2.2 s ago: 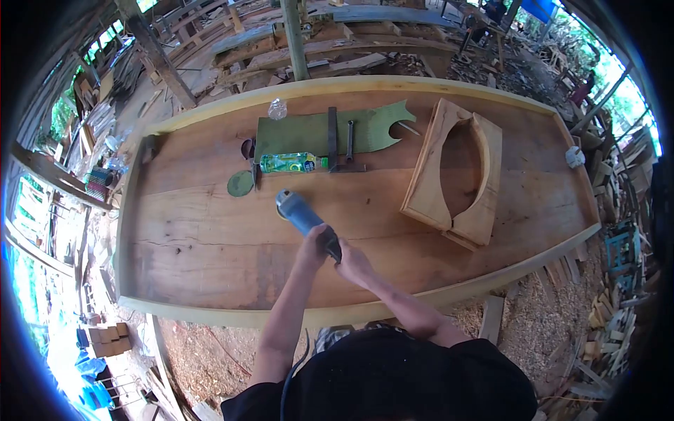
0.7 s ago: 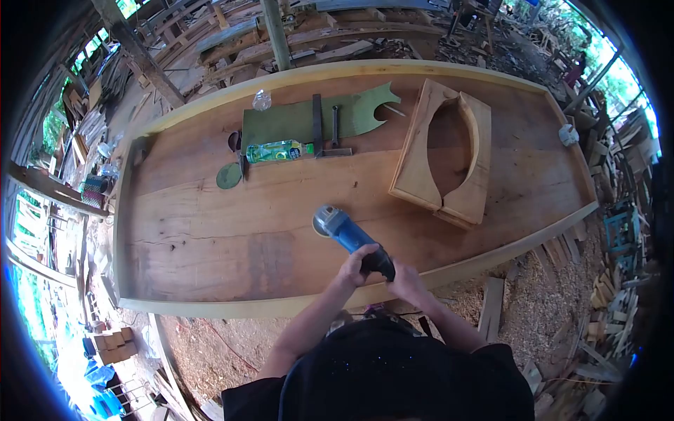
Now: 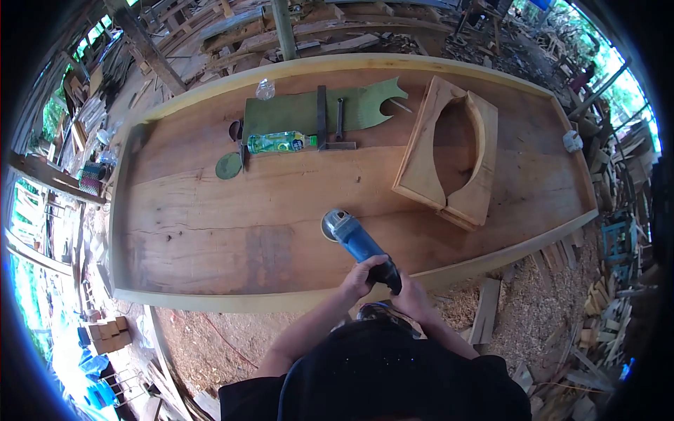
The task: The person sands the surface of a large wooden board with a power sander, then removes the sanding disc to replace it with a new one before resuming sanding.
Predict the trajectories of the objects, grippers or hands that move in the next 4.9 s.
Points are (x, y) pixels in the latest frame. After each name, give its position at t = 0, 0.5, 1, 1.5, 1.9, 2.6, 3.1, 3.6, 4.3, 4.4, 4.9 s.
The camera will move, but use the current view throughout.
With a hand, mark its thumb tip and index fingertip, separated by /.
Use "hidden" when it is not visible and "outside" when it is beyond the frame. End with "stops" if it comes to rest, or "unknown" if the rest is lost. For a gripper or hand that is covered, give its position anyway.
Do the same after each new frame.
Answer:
blue power sander: (359, 243) (314, 192) (369, 228) (277, 199) (343, 236) (300, 198) (378, 213) (341, 204) (415, 239) (402, 241) (339, 263)
left hand: (381, 256)/(383, 258) (334, 200)/(337, 202) (393, 244)/(395, 245) (299, 203)/(304, 203) (368, 243)/(371, 241) (320, 205)/(324, 205) (400, 231)/(400, 230) (360, 216)/(362, 217) (436, 255)/(434, 253) (427, 256)/(424, 254) (363, 261)/(368, 261)
right hand: (392, 292)/(396, 274) (345, 240)/(349, 223) (397, 277)/(404, 259) (322, 238)/(320, 219) (385, 277)/(385, 256) (338, 241)/(338, 223) (395, 272)/(405, 253) (366, 257)/(371, 238) (431, 294)/(438, 279) (429, 291)/(434, 273) (392, 289)/(386, 272)

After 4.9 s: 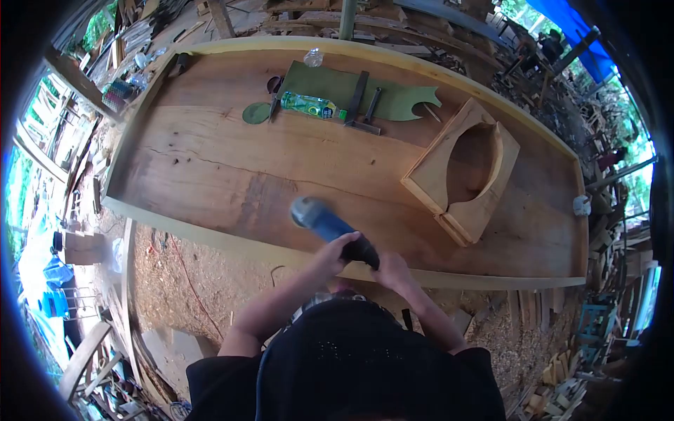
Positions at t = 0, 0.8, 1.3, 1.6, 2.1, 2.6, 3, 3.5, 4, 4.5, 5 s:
blue power sander: (331, 228) (377, 252) (288, 176) (232, 134) (238, 175) (196, 129) (183, 131) (196, 150) (160, 131) (187, 160) (151, 122)
left hand: (354, 233)/(358, 236) (400, 267)/(399, 268) (309, 183)/(310, 186) (245, 138)/(248, 140) (252, 183)/(256, 184) (208, 135)/(213, 138) (191, 136)/(196, 139) (204, 159)/(209, 161) (167, 133)/(171, 135) (190, 168)/(196, 170) (158, 120)/(162, 122)
right hand: (373, 271)/(372, 253) (408, 301)/(412, 284) (319, 226)/(326, 208) (253, 171)/(256, 160) (254, 216)/(259, 201) (196, 162)/(209, 159) (184, 164)/(195, 162) (195, 186)/(204, 186) (165, 154)/(175, 154) (187, 198)/(200, 199) (157, 139)/(166, 137)

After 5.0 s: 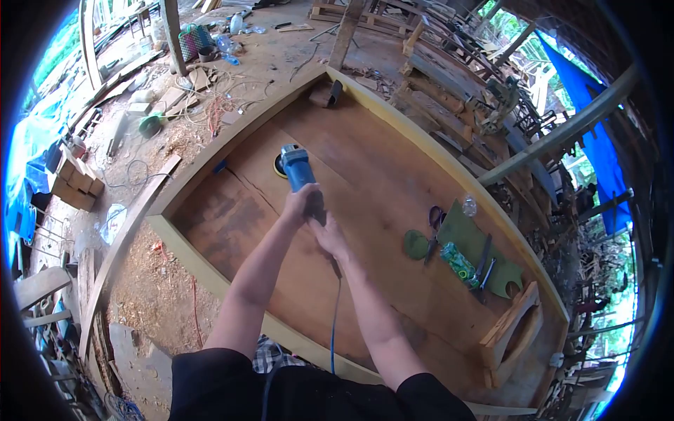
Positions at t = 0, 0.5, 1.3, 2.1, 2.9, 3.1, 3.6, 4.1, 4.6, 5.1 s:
blue power sander: (301, 178) (339, 299) (242, 239) (370, 223) (356, 275) (354, 219) (339, 181) (348, 247) (299, 160) (360, 289)
left hand: (316, 185)/(315, 188) (361, 320)/(358, 318) (258, 244)/(260, 244) (378, 241)/(375, 241) (366, 296)/(360, 293) (363, 237)/(358, 237) (350, 196)/(346, 200) (361, 266)/(354, 265) (312, 167)/(311, 174) (367, 313)/(363, 313)
right hand: (309, 218)/(318, 219) (349, 352)/(357, 343) (263, 283)/(276, 272) (358, 265)/(360, 271) (342, 324)/(347, 326) (341, 264)/(347, 270) (333, 223)/(339, 229) (342, 297)/(347, 299) (301, 198)/(311, 200) (341, 338)/(348, 337)

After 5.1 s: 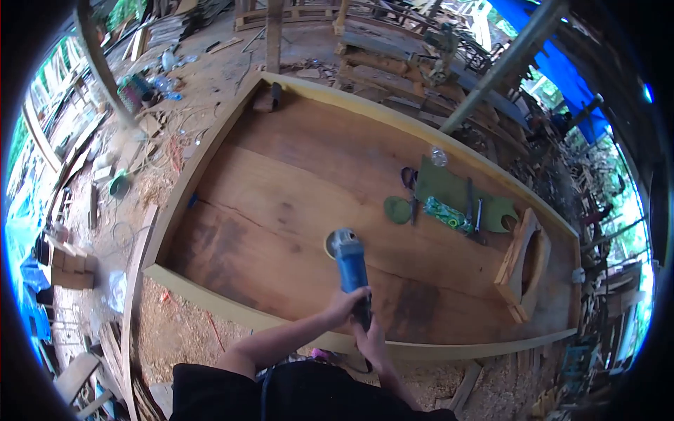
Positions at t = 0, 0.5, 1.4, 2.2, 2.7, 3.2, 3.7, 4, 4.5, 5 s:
blue power sander: (354, 268) (377, 195) (341, 192) (359, 259) (306, 169) (345, 271) (384, 293) (383, 291) (384, 290) (358, 304)
left hand: (368, 288)/(365, 289) (389, 207)/(384, 210) (354, 204)/(352, 209) (375, 278)/(367, 274) (320, 177)/(318, 183) (355, 283)/(365, 286) (371, 305)/(366, 294) (364, 269)/(348, 243) (365, 270)/(356, 235) (330, 248)/(327, 233)
right hand: (352, 319)/(359, 317) (374, 231)/(377, 237) (342, 234)/(348, 237) (360, 309)/(367, 306) (311, 206)/(319, 210) (353, 324)/(357, 323) (400, 331)/(390, 336) (401, 329)/(387, 332) (388, 338)/(387, 333) (377, 364)/(367, 355)

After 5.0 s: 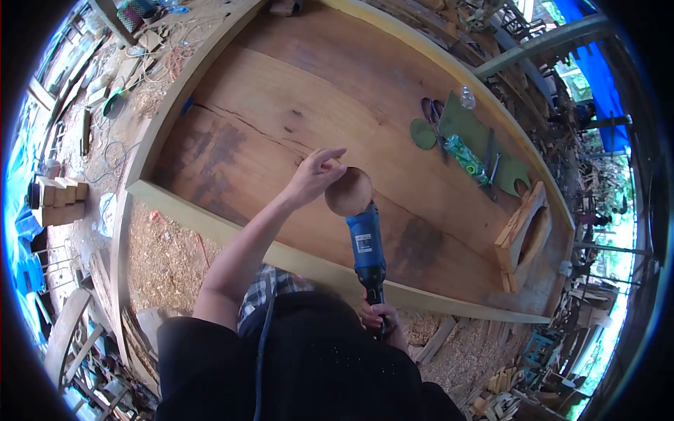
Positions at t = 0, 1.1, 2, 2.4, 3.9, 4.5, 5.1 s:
blue power sander: (364, 236) (356, 242) (353, 242) (354, 245) (355, 204) (286, 131) (352, 194)
left hand: (345, 166)/(343, 148) (337, 192)/(332, 178) (343, 218)/(330, 172) (337, 218)/(330, 176) (370, 228)/(366, 229) (305, 143)/(313, 149) (366, 222)/(350, 212)
right hand: (376, 308)/(366, 296) (371, 304)/(361, 296) (365, 307)/(359, 298) (366, 308)/(360, 298) (347, 269)/(361, 255) (308, 186)/(319, 153) (358, 257)/(359, 246)

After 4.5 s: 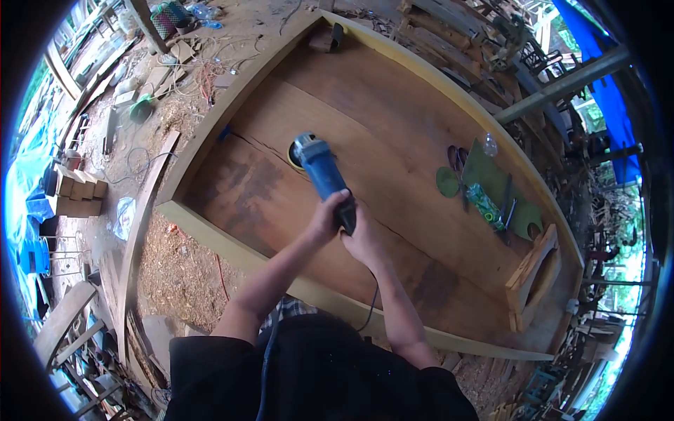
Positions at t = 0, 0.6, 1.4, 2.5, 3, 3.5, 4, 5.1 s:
blue power sander: (325, 177) (382, 242) (395, 248) (398, 205) (312, 170) (401, 221) (347, 121) (387, 134)
left hand: (344, 191)/(349, 196) (393, 269)/(378, 257) (407, 276)/(396, 267) (408, 234)/(400, 230) (332, 187)/(330, 187) (412, 247)/(406, 244) (363, 136)/(359, 139) (401, 154)/(397, 158)
right hand: (342, 231)/(354, 200) (383, 299)/(384, 289) (374, 303)/(393, 293) (374, 258)/(396, 245) (323, 219)/(334, 199) (384, 268)/(406, 257) (351, 170)/(361, 158) (384, 182)/(394, 175)

